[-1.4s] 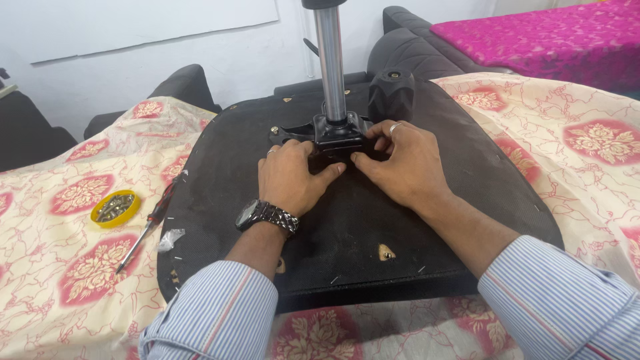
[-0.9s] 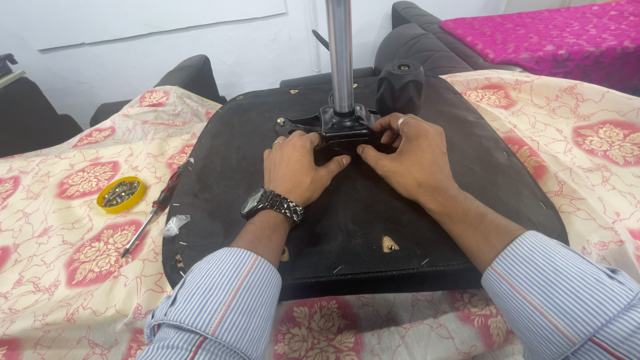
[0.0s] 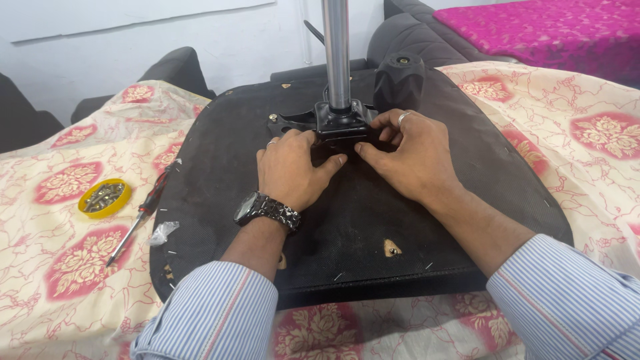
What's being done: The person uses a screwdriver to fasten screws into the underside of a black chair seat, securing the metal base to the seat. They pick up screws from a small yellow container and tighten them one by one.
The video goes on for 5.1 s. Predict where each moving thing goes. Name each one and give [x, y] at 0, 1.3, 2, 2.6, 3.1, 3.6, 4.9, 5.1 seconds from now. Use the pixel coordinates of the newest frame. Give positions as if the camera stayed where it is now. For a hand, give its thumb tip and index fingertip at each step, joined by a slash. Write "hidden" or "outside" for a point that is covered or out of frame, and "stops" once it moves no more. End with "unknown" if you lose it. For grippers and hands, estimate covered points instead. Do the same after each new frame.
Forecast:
red and black screwdriver: [147, 208] [147, 208] [148, 202] [226, 110] [338, 146] [338, 153] [337, 159] [336, 159]
left hand: [343, 161]/[315, 149] [316, 155]/[313, 139] [146, 220]/[136, 215] [224, 140]/[224, 139] [319, 176]/[314, 163] [320, 188]/[314, 187] [122, 204]/[110, 193] [121, 204]/[109, 195]
right hand: [361, 149]/[377, 126] [356, 171]/[359, 166] [356, 176]/[358, 169] [326, 119]/[309, 129] [325, 137]/[324, 154] [326, 148]/[323, 168] [322, 153]/[322, 169] [321, 154]/[323, 169]

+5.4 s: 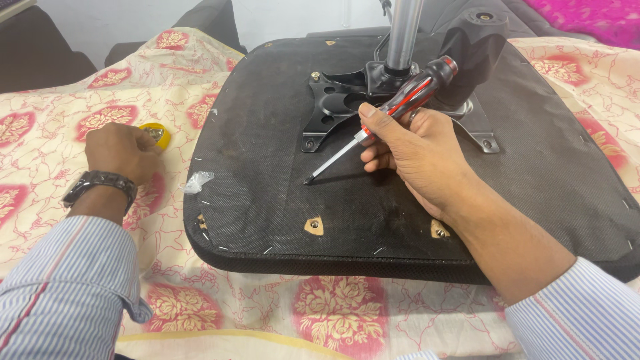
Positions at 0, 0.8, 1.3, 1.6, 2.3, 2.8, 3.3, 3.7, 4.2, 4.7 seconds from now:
small yellow container of screws: [152, 136] [173, 151] stops
silver screw: hidden hidden hidden hidden [167, 97] [188, 76] [243, 127] [307, 212] [309, 209] [310, 216]
left hand: [153, 151]/[151, 144] [176, 165]/[168, 157] [182, 148]/[153, 146] [189, 145]/[151, 147] [170, 104]/[154, 98] [196, 90]/[161, 46] [247, 140]/[244, 117] [316, 226]/[308, 209] [308, 220]/[309, 208] [308, 225]/[306, 211]
right hand: [368, 111]/[366, 129] [372, 110]/[368, 129] [369, 109]/[367, 130] [371, 110]/[369, 129] [369, 109]/[367, 129] [368, 110]/[366, 131] [376, 99]/[378, 103] [371, 102]/[380, 113] [376, 102]/[400, 102] [376, 105]/[399, 102]

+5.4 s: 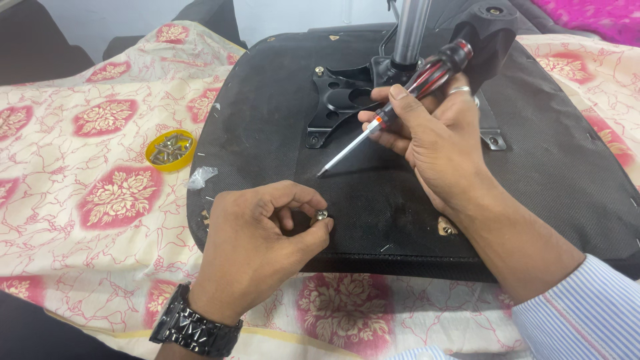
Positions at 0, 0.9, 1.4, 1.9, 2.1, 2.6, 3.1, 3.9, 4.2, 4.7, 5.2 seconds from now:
red and black screwdriver: [398, 104] [363, 95] [334, 104] [312, 117] [312, 124] [311, 130] [318, 136] [310, 129] [318, 132] [316, 131] [312, 129]
left hand: [326, 223]/[316, 212] [319, 222]/[304, 181] [320, 223]/[304, 184] [328, 222]/[311, 203] [329, 223]/[312, 204] [331, 224]/[316, 210] [335, 222]/[320, 211] [324, 222]/[317, 204] stops
right hand: [398, 84]/[416, 66] [340, 89]/outside [305, 101]/outside [301, 94]/outside [279, 104]/outside [272, 108]/outside [279, 102]/outside [305, 81]/outside [285, 99]/outside [285, 86]/outside [294, 79]/outside

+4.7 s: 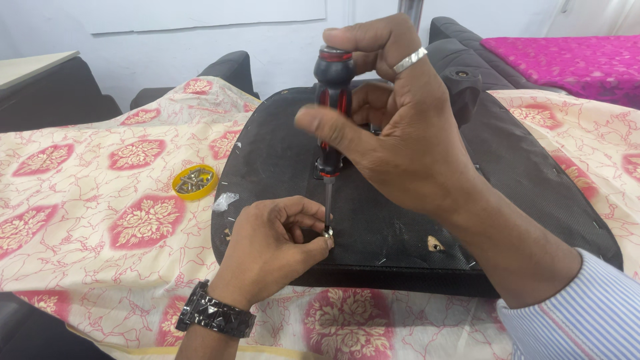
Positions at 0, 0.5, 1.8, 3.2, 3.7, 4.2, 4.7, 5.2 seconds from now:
red and black screwdriver: [330, 155] [328, 153] [318, 154] [328, 148] [322, 154] [325, 154] [318, 148] [314, 153]
right hand: [308, 121]/[334, 46] [317, 115]/[341, 46] [296, 122]/[316, 45] [301, 121]/[331, 62] [284, 126]/[335, 71] [284, 126]/[319, 62] [294, 124]/[320, 56] [293, 122]/[314, 61]

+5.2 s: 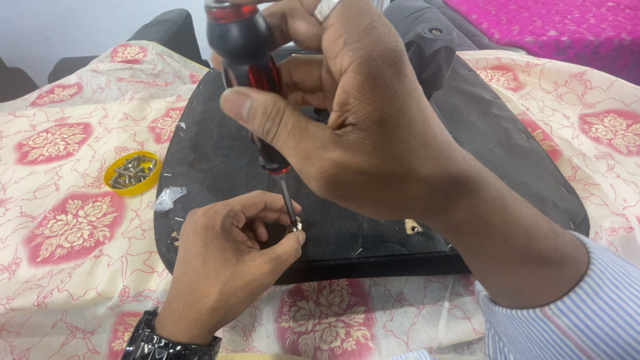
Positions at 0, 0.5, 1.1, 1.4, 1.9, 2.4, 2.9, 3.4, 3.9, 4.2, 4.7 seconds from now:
red and black screwdriver: [268, 145] [277, 146] [274, 146] [281, 149] [283, 148] [289, 146] [281, 142] [273, 143] [276, 151] [269, 150] [279, 148]
left hand: [298, 236]/[297, 209] [296, 241]/[293, 218] [298, 239]/[297, 216] [302, 239]/[296, 220] [298, 237]/[295, 219] [297, 237]/[291, 219] [294, 234]/[287, 216] stops
right hand: [236, 105]/[255, 18] [236, 105]/[266, 31] [242, 98]/[257, 13] [228, 110]/[260, 11] [255, 86]/[275, 17] [273, 93]/[286, 13] [269, 91]/[277, 5] [258, 104]/[269, 9] [248, 102]/[261, 8] [260, 92]/[262, 12] [270, 90]/[278, 11]

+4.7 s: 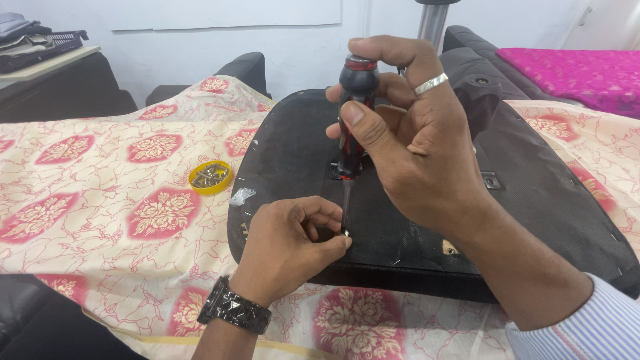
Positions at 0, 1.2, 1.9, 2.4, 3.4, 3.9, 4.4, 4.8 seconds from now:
red and black screwdriver: [350, 157] [354, 163] [355, 164] [350, 162] [349, 161] [358, 164] stops
right hand: [352, 112]/[364, 57] [347, 120]/[361, 61] [340, 115]/[360, 52] [338, 121]/[346, 54] [355, 118]/[362, 61] [333, 122]/[363, 52] [333, 121]/[369, 49] [342, 118]/[365, 58]

